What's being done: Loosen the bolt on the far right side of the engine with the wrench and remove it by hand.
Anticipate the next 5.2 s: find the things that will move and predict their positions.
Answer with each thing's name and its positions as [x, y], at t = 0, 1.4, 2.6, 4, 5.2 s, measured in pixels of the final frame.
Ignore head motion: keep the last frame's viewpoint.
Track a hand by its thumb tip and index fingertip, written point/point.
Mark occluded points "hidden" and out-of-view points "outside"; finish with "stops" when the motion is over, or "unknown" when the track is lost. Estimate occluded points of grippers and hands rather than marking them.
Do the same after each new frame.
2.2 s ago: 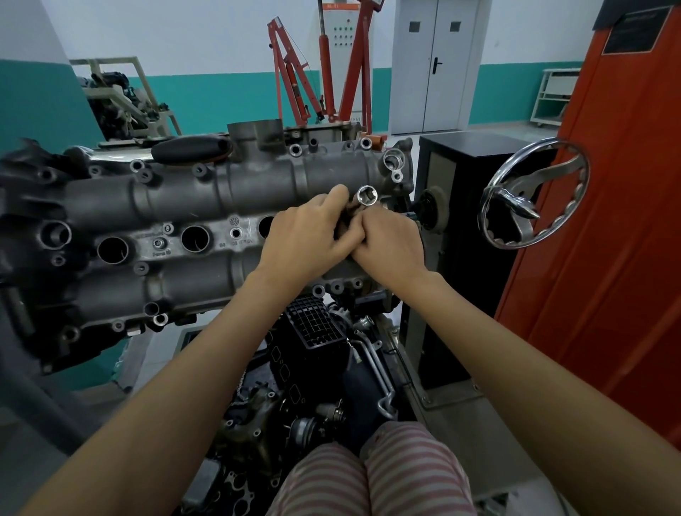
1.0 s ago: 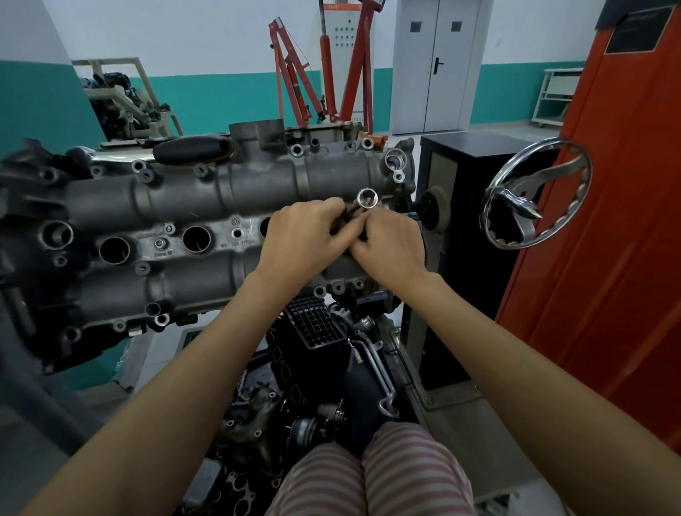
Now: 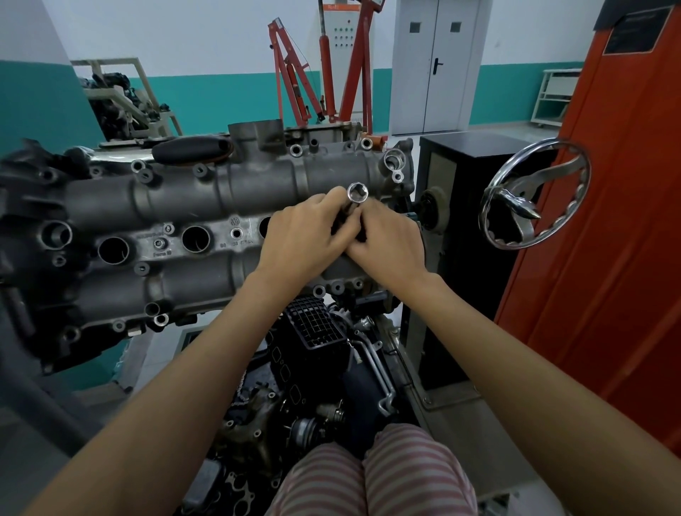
right hand: [340, 222]/[351, 220] [340, 220]/[350, 226] [339, 222]/[348, 226] [346, 224]/[357, 232] [346, 224]/[356, 228]

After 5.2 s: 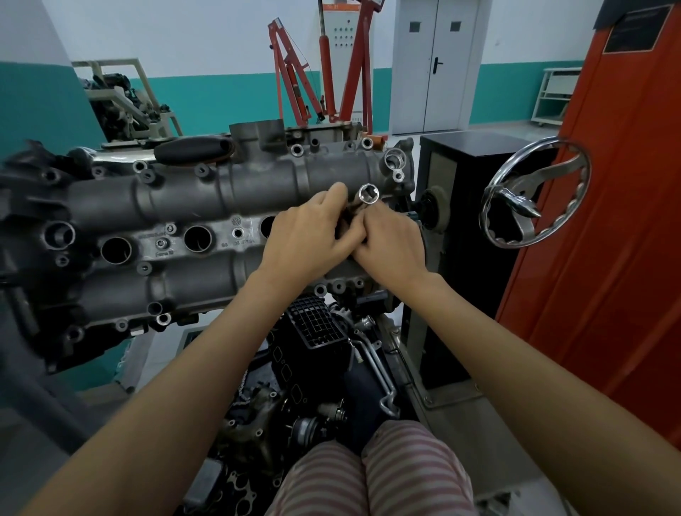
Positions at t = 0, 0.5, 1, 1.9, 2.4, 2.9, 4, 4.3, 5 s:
left hand: [362, 209]/[339, 210] [362, 211]/[336, 211] [364, 209]/[333, 215] [361, 205]/[336, 221] [359, 207]/[338, 213] [359, 209]/[340, 208] [360, 209]/[337, 206] [361, 206]/[328, 228] [362, 206]/[327, 232]

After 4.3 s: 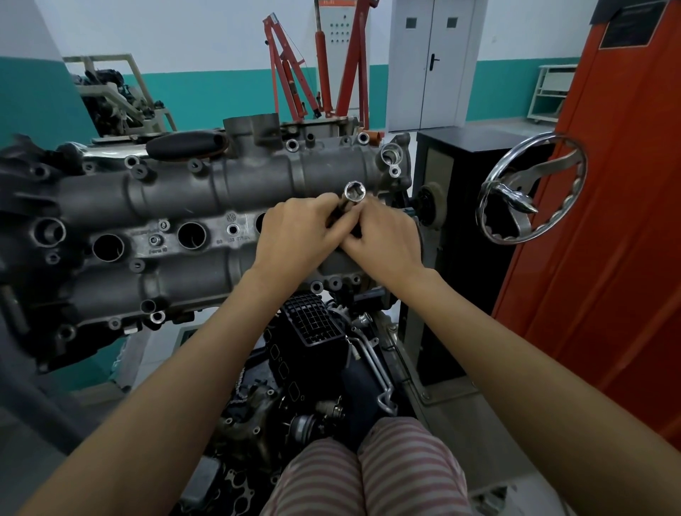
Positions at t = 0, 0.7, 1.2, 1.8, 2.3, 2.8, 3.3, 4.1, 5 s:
left hand: [357, 202]/[325, 224] [359, 201]/[324, 228] [359, 204]/[331, 203] [358, 207]/[333, 206] [362, 203]/[332, 210] [357, 202]/[326, 218] stops
right hand: [333, 216]/[346, 215] [337, 216]/[348, 212] [345, 222]/[353, 225] [343, 217]/[352, 220] [343, 219]/[352, 225] [335, 218]/[345, 221] [334, 218]/[348, 215] [339, 220]/[346, 230] [335, 215]/[348, 211]

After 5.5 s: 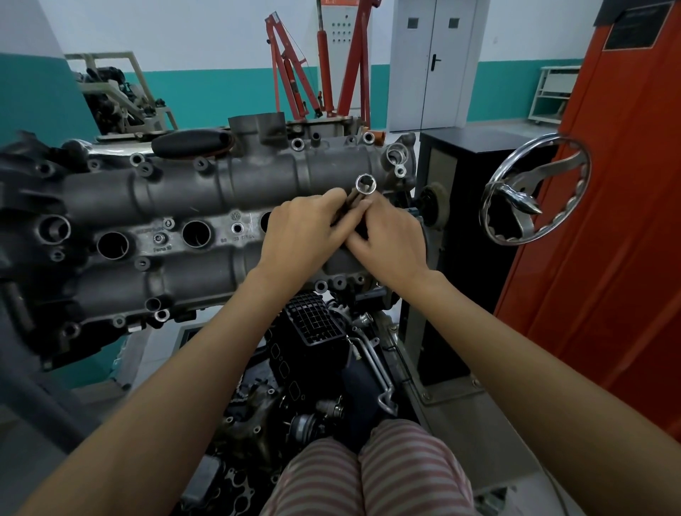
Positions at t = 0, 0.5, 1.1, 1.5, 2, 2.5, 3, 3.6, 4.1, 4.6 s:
left hand: [364, 199]/[331, 216] [365, 198]/[335, 212] [366, 203]/[331, 221] [366, 201]/[337, 208] [367, 207]/[335, 222] [363, 206]/[343, 205] [364, 204]/[334, 220] [359, 203]/[333, 219] [363, 208]/[336, 212] [367, 199]/[333, 219]
right hand: [342, 215]/[353, 211] [341, 218]/[351, 216] [339, 218]/[349, 217] [348, 216]/[356, 220] [348, 222]/[353, 229] [348, 214]/[357, 213] [346, 217]/[350, 222] [340, 216]/[348, 218] [342, 219]/[352, 228] [343, 216]/[368, 227]

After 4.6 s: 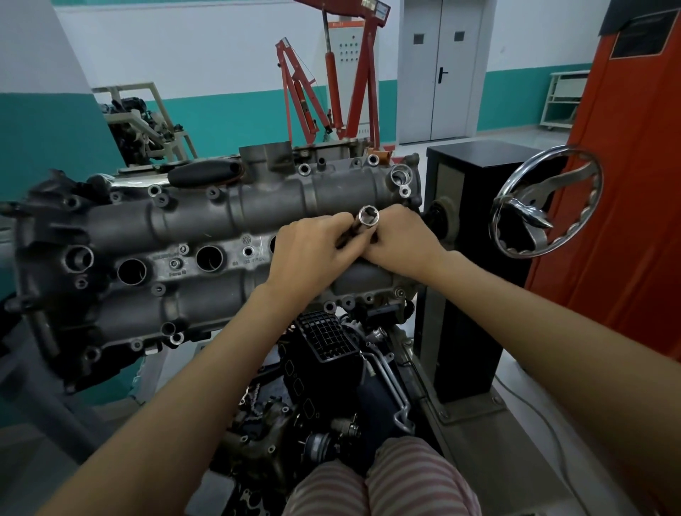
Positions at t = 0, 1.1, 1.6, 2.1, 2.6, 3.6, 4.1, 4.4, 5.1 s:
left hand: [373, 220]/[341, 239] [383, 215]/[361, 211] [383, 219]/[354, 214] [384, 223]/[363, 190] [378, 220]/[367, 209] [380, 211]/[346, 229] [378, 212]/[342, 232] [369, 216]/[348, 229] [379, 215]/[343, 233]
right hand: [351, 236]/[376, 246] [343, 238]/[365, 249] [342, 236]/[368, 247] [341, 234]/[364, 242] [352, 235]/[369, 241] [348, 234]/[373, 245] [346, 239]/[364, 247] [346, 236]/[356, 231] [349, 236]/[362, 239]

